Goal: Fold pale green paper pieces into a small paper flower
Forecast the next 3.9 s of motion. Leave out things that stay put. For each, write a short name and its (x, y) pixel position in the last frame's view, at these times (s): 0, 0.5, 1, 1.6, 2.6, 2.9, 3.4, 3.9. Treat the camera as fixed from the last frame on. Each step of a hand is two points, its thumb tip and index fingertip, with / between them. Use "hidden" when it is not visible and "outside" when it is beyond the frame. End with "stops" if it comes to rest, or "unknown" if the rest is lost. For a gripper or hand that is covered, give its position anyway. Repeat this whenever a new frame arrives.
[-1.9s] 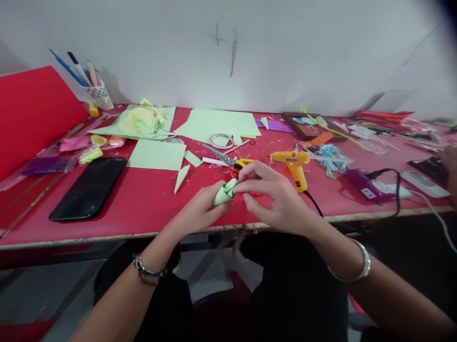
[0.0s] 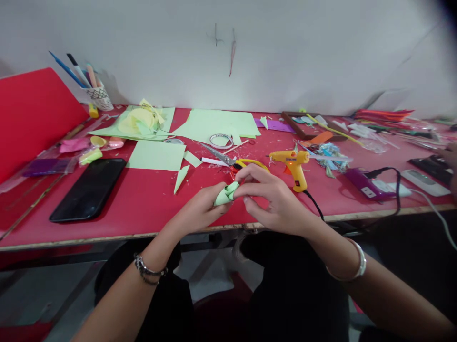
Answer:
pale green paper flower bud: (226, 195) (226, 195) (226, 195) (224, 191) (225, 191) (233, 187) (234, 192) (230, 193)
left hand: (229, 202)/(229, 205) (228, 205)/(231, 206) (231, 202)/(231, 206) (232, 201)/(231, 207) (233, 199)/(239, 198) (237, 199)/(237, 199) (233, 203)/(233, 205) (236, 203)/(227, 207)
right hand: (245, 197)/(231, 203) (243, 198)/(233, 204) (246, 197)/(234, 200) (236, 206)/(229, 178) (226, 198)/(222, 192) (231, 194)/(231, 188) (244, 192)/(239, 174) (262, 180)/(257, 175)

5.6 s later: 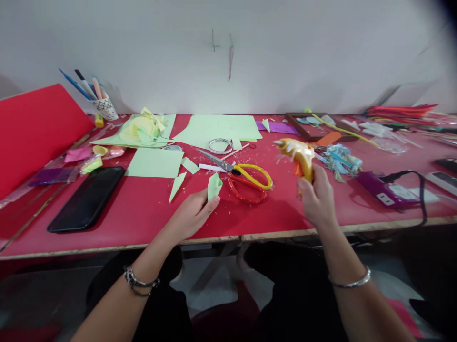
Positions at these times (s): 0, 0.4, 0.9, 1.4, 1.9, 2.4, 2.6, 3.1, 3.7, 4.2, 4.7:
pale green paper flower bud: (214, 186) (215, 188) (217, 192) (218, 193) (218, 194) (218, 193) (218, 194) (219, 193) (224, 197) (230, 203) (231, 202)
yellow hot glue gun: (300, 154) (275, 170) (269, 174) (267, 175) (267, 174) (266, 175) (266, 174) (289, 164) (295, 170) stops
left hand: (219, 196)/(210, 209) (219, 199)/(213, 207) (221, 202)/(214, 211) (221, 203)/(216, 210) (220, 203)/(217, 210) (219, 203)/(216, 211) (220, 204)/(218, 209) (221, 204)/(217, 209) (225, 206)/(222, 204) (230, 213)/(231, 209) (229, 209)/(230, 208)
right hand: (297, 179)/(298, 169) (260, 197)/(283, 172) (263, 197)/(279, 175) (268, 196)/(277, 177) (270, 195)/(276, 177) (271, 195)/(276, 176) (270, 195)/(276, 176) (281, 181)/(298, 168) (285, 181)/(280, 172) (251, 208)/(241, 203) (249, 205)/(241, 206)

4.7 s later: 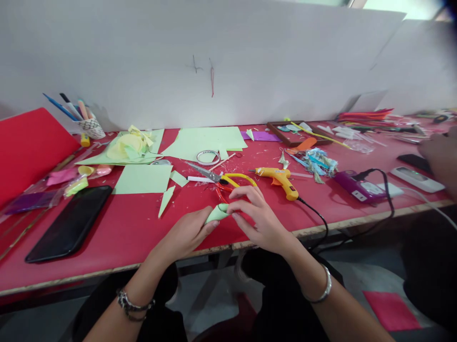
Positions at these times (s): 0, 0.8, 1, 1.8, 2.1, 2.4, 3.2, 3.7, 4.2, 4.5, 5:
pale green paper flower bud: (218, 213) (218, 213) (217, 213) (238, 186) (220, 197) (207, 202) (212, 201) stops
left hand: (217, 220)/(219, 218) (215, 217)/(216, 214) (216, 217)/(218, 214) (207, 212)/(220, 206) (190, 193)/(190, 186) (182, 194)/(185, 204) (206, 213)/(202, 193) (213, 209)/(216, 206) (217, 212)/(217, 219) (219, 211)/(219, 217) (218, 210)/(220, 214)
right hand: (235, 214)/(227, 216) (225, 218)/(222, 193) (218, 225)/(210, 201) (235, 194)/(231, 188) (218, 209)/(218, 189) (209, 212)/(210, 198) (208, 224)/(201, 212) (217, 215)/(209, 211) (220, 215)/(210, 209) (221, 216)/(211, 210) (222, 211)/(214, 207)

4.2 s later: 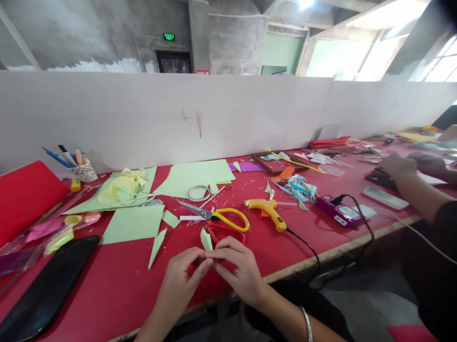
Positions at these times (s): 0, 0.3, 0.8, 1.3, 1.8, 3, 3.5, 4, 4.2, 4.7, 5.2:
left hand: (212, 258)/(212, 265) (213, 257)/(214, 263) (212, 255)/(215, 259) (212, 255)/(219, 256) (210, 250)/(218, 257) (200, 243)/(199, 258) (193, 248)/(200, 249) (193, 238)/(195, 230) (191, 239)/(195, 236) (212, 243)/(199, 252) (214, 246)/(199, 254)
right hand: (215, 261)/(204, 255) (216, 262)/(205, 257) (216, 257)/(207, 253) (217, 256)/(208, 254) (219, 259)/(208, 253) (221, 244)/(222, 246) (220, 245)/(220, 244) (225, 244)/(219, 242) (225, 243)/(219, 243) (225, 241)/(224, 234) (229, 233)/(229, 232)

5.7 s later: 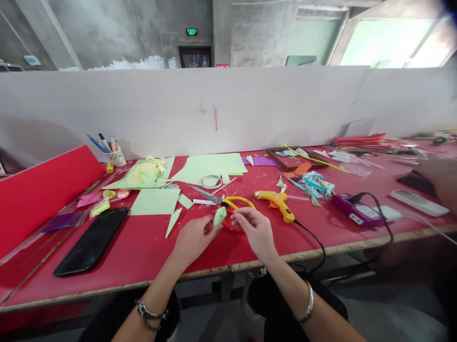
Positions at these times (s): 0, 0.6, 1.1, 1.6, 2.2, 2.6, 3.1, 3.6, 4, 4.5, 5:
pale green paper flower bud: (219, 217) (222, 219) (227, 221) (223, 220) (222, 221) (224, 222) (203, 212) (204, 212) (205, 212) (204, 212) (210, 212)
left hand: (221, 224)/(213, 231) (225, 229)/(223, 235) (231, 231)/(229, 237) (229, 229)/(229, 235) (226, 230)/(227, 231) (228, 232)/(229, 239) (212, 213)/(214, 224) (213, 213)/(213, 223) (214, 215)/(211, 227) (214, 217)/(212, 225) (217, 220)/(218, 228)
right hand: (236, 214)/(235, 214) (237, 214)/(233, 209) (236, 219)/(232, 217) (236, 218)/(229, 215) (231, 222)/(227, 219) (234, 220)/(230, 215) (225, 229)/(222, 229) (217, 236)/(210, 227) (216, 234)/(216, 232) (218, 233)/(213, 233) (223, 226)/(219, 223)

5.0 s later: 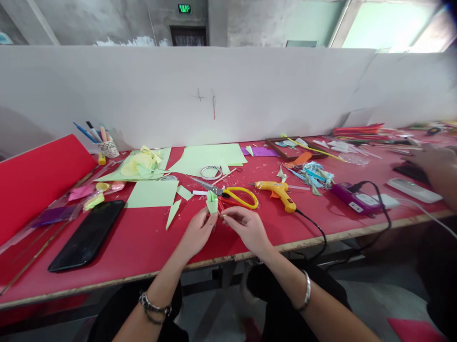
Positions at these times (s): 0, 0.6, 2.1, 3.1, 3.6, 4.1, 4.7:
right hand: (225, 217)/(221, 215) (225, 218)/(224, 216) (227, 217)/(222, 214) (228, 217)/(225, 218) (231, 211)/(226, 210) (228, 215)/(225, 213) (234, 210)/(230, 209)

